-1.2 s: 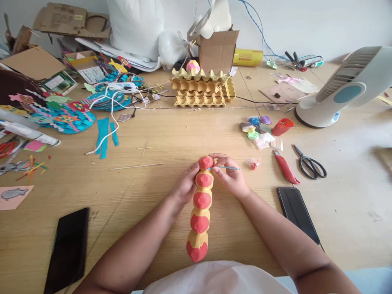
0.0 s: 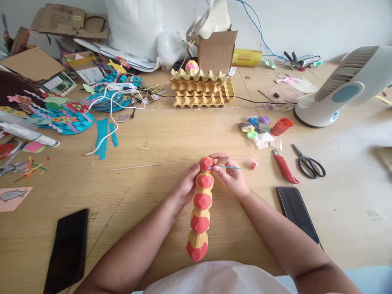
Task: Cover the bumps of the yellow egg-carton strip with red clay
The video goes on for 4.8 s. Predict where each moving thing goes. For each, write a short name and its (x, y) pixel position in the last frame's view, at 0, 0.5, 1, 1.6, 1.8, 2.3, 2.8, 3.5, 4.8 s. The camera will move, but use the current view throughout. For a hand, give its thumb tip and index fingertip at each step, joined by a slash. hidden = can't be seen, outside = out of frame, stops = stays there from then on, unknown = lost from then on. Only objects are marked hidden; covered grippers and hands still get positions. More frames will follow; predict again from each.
thin blue sculpting tool: (225, 167) (225, 167) (238, 162) (225, 171) (225, 172) stops
right hand: (213, 166)/(215, 169) (214, 166)/(215, 169) (229, 155)/(223, 154) (210, 168)/(212, 169) (210, 168)/(212, 170) (206, 171)/(212, 171) (207, 171)/(213, 172) (207, 170)/(216, 173) (210, 171)/(205, 161)

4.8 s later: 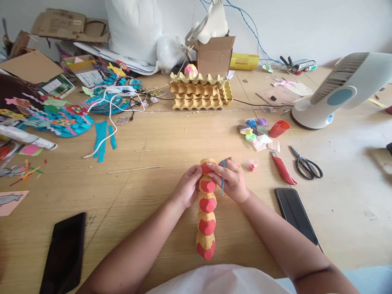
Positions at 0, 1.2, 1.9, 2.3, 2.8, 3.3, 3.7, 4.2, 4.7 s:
yellow egg-carton strip with red clay: (208, 205) (204, 201) (201, 199) (204, 199) (206, 203) stops
thin blue sculpting tool: (224, 176) (231, 163) (227, 166) (230, 158) (223, 159) (223, 162) (221, 162) stops
left hand: (202, 167)/(203, 172) (198, 165)/(201, 170) (196, 161)/(202, 161) (197, 163)/(200, 165) (200, 165)/(201, 170) stops
right hand: (209, 173)/(204, 164) (235, 146)/(228, 162) (222, 158)/(218, 168) (222, 160)/(222, 161) (220, 158)/(219, 162) (219, 158)/(221, 164) (218, 157)/(219, 163) (217, 158)/(219, 164) (216, 159)/(220, 167)

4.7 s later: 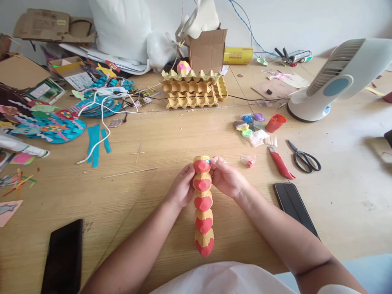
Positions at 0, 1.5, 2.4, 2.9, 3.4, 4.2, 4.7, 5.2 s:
thin blue sculpting tool: (216, 162) (215, 161) (214, 162) (215, 163) (217, 164) (227, 158) (223, 167) (223, 167)
left hand: (196, 165)/(199, 170) (195, 165)/(201, 165) stops
right hand: (212, 158)/(216, 165) (211, 158)/(216, 164) (212, 158)/(217, 165) (211, 160)/(215, 166) (211, 160)/(216, 167) (215, 153)/(214, 157) (206, 163)/(206, 168) (207, 163)/(207, 167)

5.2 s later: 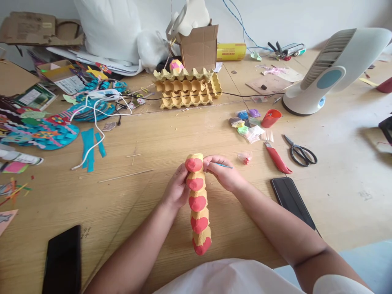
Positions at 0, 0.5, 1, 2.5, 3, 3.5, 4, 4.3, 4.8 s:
yellow egg-carton strip with red clay: (197, 203) (197, 203) (197, 203) (199, 203) (199, 204) (197, 204) (202, 198) (204, 198) (205, 200)
right hand: (202, 162)/(203, 166) (200, 163)/(203, 166) (202, 163)/(202, 165) (206, 160)/(205, 167) (205, 160)/(205, 166) (206, 160)/(203, 166) (206, 157)/(205, 163) stops

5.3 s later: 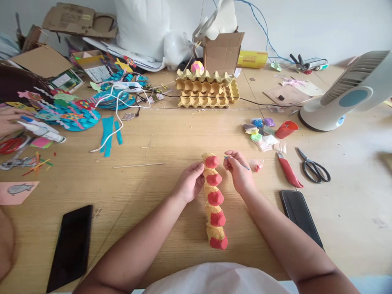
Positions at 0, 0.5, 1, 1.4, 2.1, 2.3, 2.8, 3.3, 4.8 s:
thin blue sculpting tool: (238, 163) (236, 164) (239, 161) (240, 159) (226, 161) (226, 162) (229, 162) (227, 164) (230, 161)
left hand: (205, 163)/(208, 167) (207, 163)/(209, 165) (211, 165)/(213, 165) (209, 164)/(212, 166) (212, 166)/(214, 168) (212, 167)/(215, 169) stops
right hand: (226, 154)/(226, 155) (222, 159)/(225, 166) (222, 158)/(223, 162) (223, 159)/(225, 160) (218, 165)/(216, 165) (219, 165)/(218, 165) (218, 163)/(221, 166) (218, 165)/(221, 168) (219, 162)/(222, 163)

